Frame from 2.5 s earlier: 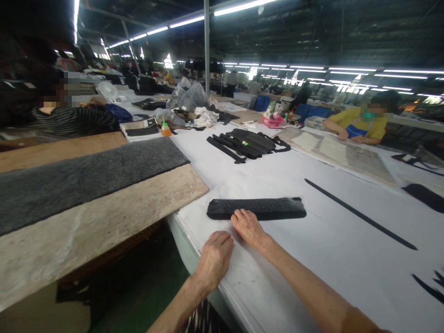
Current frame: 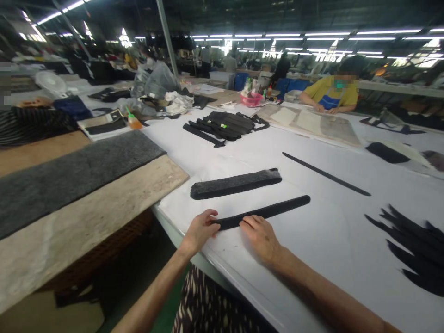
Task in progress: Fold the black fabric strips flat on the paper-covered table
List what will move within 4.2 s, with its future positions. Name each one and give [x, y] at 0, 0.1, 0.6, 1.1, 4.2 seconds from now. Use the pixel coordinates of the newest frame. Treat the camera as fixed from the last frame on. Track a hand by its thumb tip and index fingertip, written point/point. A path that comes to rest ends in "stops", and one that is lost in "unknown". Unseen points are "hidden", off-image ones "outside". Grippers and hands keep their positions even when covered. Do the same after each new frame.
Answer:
long black fabric strip: [262, 212] [262, 212] [260, 213] [260, 214] [246, 219]
left hand: [219, 224]/[219, 215] [217, 226]/[219, 214] [210, 227]/[219, 221] [210, 230]/[215, 230] [200, 238]/[192, 251]
right hand: [248, 225]/[242, 229] [247, 224]/[240, 226] [228, 220]/[226, 224] [227, 223]/[226, 226] [215, 232]/[216, 237]

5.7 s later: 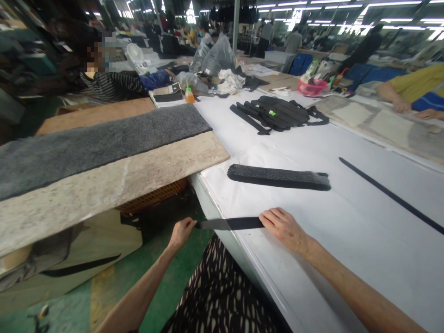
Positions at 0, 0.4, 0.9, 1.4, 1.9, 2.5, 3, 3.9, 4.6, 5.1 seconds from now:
long black fabric strip: [248, 223] [239, 222] [250, 222] [249, 222] [274, 231] [280, 243] [275, 237] [277, 239] [270, 232] [268, 232]
left hand: [196, 222]/[191, 230] [187, 223]/[182, 232] [196, 211]/[189, 220] [194, 198]/[189, 203] [201, 180]/[202, 184] [280, 278]/[277, 248] [279, 273]/[278, 249] stops
right hand: [268, 218]/[261, 219] [264, 216]/[258, 219] [298, 226]/[286, 225] [302, 232]/[286, 233] [318, 257]/[311, 264] [326, 273]/[315, 276] [300, 248]/[297, 249] [293, 231]/[287, 239] [278, 227]/[276, 235] [269, 235]/[268, 235]

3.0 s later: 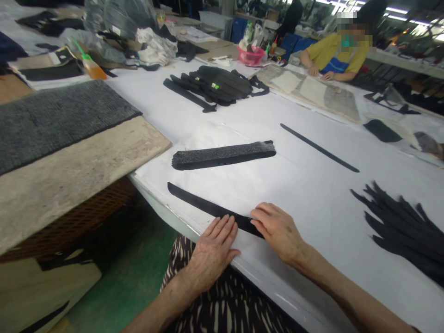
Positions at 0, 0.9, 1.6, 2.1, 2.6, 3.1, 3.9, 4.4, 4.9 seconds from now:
long black fabric strip: [233, 217] [235, 218] [229, 214] [227, 215] [230, 215] [225, 214] [199, 220] stops
left hand: [241, 249]/[239, 227] [241, 248]/[240, 227] [240, 250]/[239, 227] [241, 250]/[241, 225] [240, 250]/[239, 227] [217, 240]/[222, 234] [179, 228]/[180, 233] [178, 228]/[177, 239] [178, 230]/[177, 240]
right hand: [256, 219]/[253, 220] [248, 206]/[245, 214] [235, 207]/[235, 215] [229, 218]/[228, 217] [231, 206]/[228, 213] [235, 209]/[229, 215] [205, 212]/[204, 218] [215, 210]/[211, 213] [209, 215]/[207, 219]

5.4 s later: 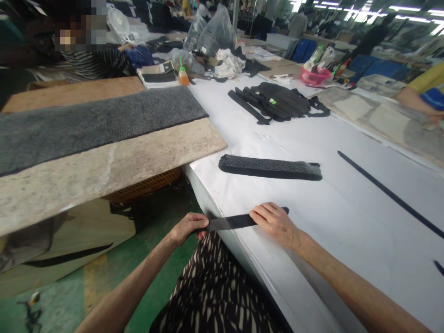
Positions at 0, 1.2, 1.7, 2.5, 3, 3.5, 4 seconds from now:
long black fabric strip: [236, 222] [233, 222] [226, 222] [231, 222] [219, 226] [215, 225] [213, 226]
left hand: [210, 223]/[206, 231] [211, 221]/[207, 227] [204, 224]/[208, 218] [223, 220]/[217, 229] [207, 225]/[200, 234] [202, 225]/[194, 235] [200, 227]/[192, 237]
right hand: [259, 216]/[253, 218] [252, 213]/[247, 218] [241, 216]/[239, 220] [259, 212]/[254, 215] [247, 215]/[241, 216] [246, 217]/[241, 218] [260, 215]/[250, 211]

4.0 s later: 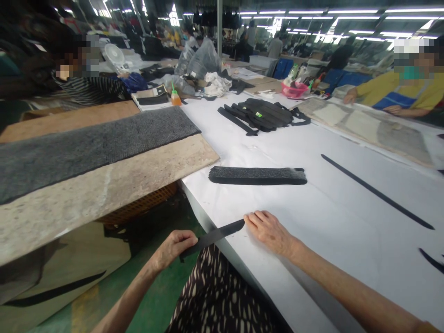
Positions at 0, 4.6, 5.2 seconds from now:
left hand: [199, 239]/[191, 251] [251, 232]/[254, 227] [238, 229]/[244, 230]

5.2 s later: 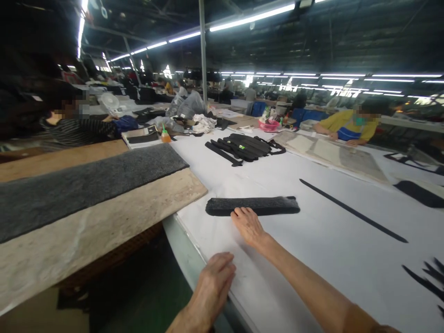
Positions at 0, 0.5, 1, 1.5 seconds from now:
left hand: [231, 271]/[238, 272] [229, 246]/[234, 252] [230, 234]/[237, 236] [223, 223]/[230, 217]
right hand: [239, 222]/[235, 221] [238, 217]/[233, 218] [237, 209]/[237, 214] [240, 207]/[236, 212]

